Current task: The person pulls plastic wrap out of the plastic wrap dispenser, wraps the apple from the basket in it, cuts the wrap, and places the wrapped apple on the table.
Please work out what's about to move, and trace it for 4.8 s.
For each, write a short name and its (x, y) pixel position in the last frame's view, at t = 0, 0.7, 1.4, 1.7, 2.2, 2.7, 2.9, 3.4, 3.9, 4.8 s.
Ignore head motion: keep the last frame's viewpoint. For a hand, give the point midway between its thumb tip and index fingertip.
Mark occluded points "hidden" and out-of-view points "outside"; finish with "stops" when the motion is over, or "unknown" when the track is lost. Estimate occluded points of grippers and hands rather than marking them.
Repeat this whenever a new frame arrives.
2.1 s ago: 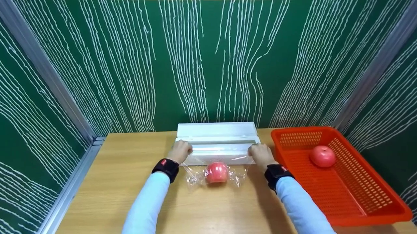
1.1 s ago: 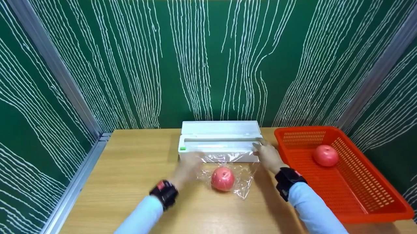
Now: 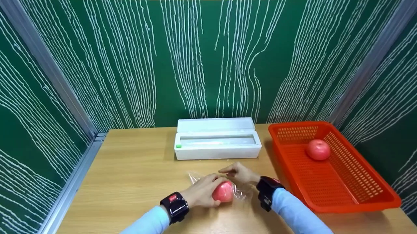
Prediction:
red apple: (223, 191) (224, 196) (222, 187) (220, 181) (222, 179) (226, 180) (229, 186) (233, 187) (232, 186) (228, 187)
clear plastic wrap sheet: (222, 186) (223, 193) (224, 188) (223, 183) (226, 184) (238, 176) (238, 178) (232, 179) (229, 176) (227, 177)
left hand: (233, 191) (232, 197) (232, 179) (230, 172) (230, 177) (235, 176) (237, 179) (208, 176) (199, 166) (207, 167)
right hand: (231, 174) (228, 177) (235, 164) (234, 174) (235, 174) (239, 188) (240, 177) (247, 177) (246, 176) (242, 177)

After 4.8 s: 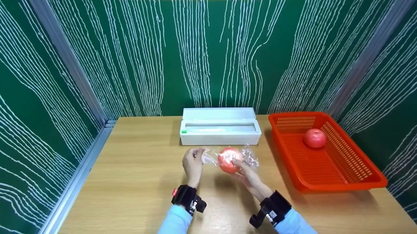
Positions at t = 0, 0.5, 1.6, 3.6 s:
red apple: (229, 160) (229, 165) (232, 163) (219, 171)
clear plastic wrap sheet: (229, 158) (229, 163) (238, 161) (235, 166)
left hand: (210, 149) (206, 154) (204, 160) (223, 168)
right hand: (242, 159) (244, 162) (244, 162) (257, 145)

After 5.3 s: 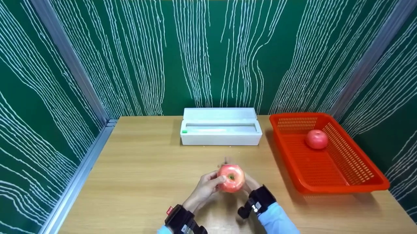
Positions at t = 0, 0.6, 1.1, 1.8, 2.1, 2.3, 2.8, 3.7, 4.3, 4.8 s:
red apple: (231, 178) (225, 172) (228, 172) (234, 172) (230, 174) (229, 174) (222, 174) (151, 166) stops
left hand: (234, 173) (226, 167) (228, 165) (237, 170) (235, 171) (234, 172) (227, 172) (160, 164) stops
right hand: (234, 158) (238, 159) (239, 157) (241, 155) (238, 158) (237, 159) (233, 160) (257, 164) stops

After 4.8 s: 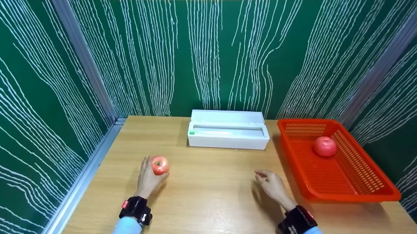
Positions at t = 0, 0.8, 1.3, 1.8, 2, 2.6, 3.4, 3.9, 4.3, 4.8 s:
clear plastic wrap sheet: hidden hidden hidden hidden (231, 133) (230, 133) (231, 127) (232, 122) (233, 118) (233, 111)
left hand: (167, 163) (206, 141) (212, 132) (210, 133) (209, 133) (210, 131) (209, 119) (209, 110) (210, 102) (210, 92)
right hand: (264, 172) (261, 152) (262, 129) (265, 137) (265, 139) (265, 134) (270, 126) (273, 117) (277, 110) (279, 99)

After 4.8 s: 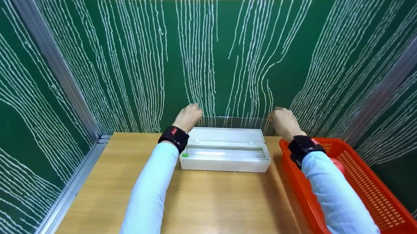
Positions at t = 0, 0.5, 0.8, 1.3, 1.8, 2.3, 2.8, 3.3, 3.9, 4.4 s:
clear plastic wrap sheet: (231, 133) (233, 124) (234, 119) (235, 118) (235, 126) (237, 152) (238, 178) (235, 206) (229, 210) (230, 208)
left hand: (204, 111) (203, 98) (203, 89) (203, 87) (205, 102) (204, 143) (205, 178) (204, 221) outside outside
right hand: (282, 120) (287, 104) (292, 95) (293, 92) (296, 107) (305, 142) (312, 179) (307, 218) outside outside

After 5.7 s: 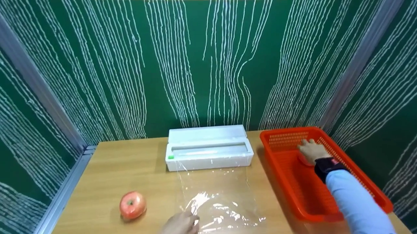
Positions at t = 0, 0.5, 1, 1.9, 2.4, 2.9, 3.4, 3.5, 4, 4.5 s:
red apple: (306, 157) (307, 157) (303, 154) (223, 193) (214, 202) (217, 209) stops
right hand: (308, 150) (310, 151) (307, 147) (241, 191) (232, 201) (233, 207) (232, 208) (232, 211) (244, 221) (232, 219)

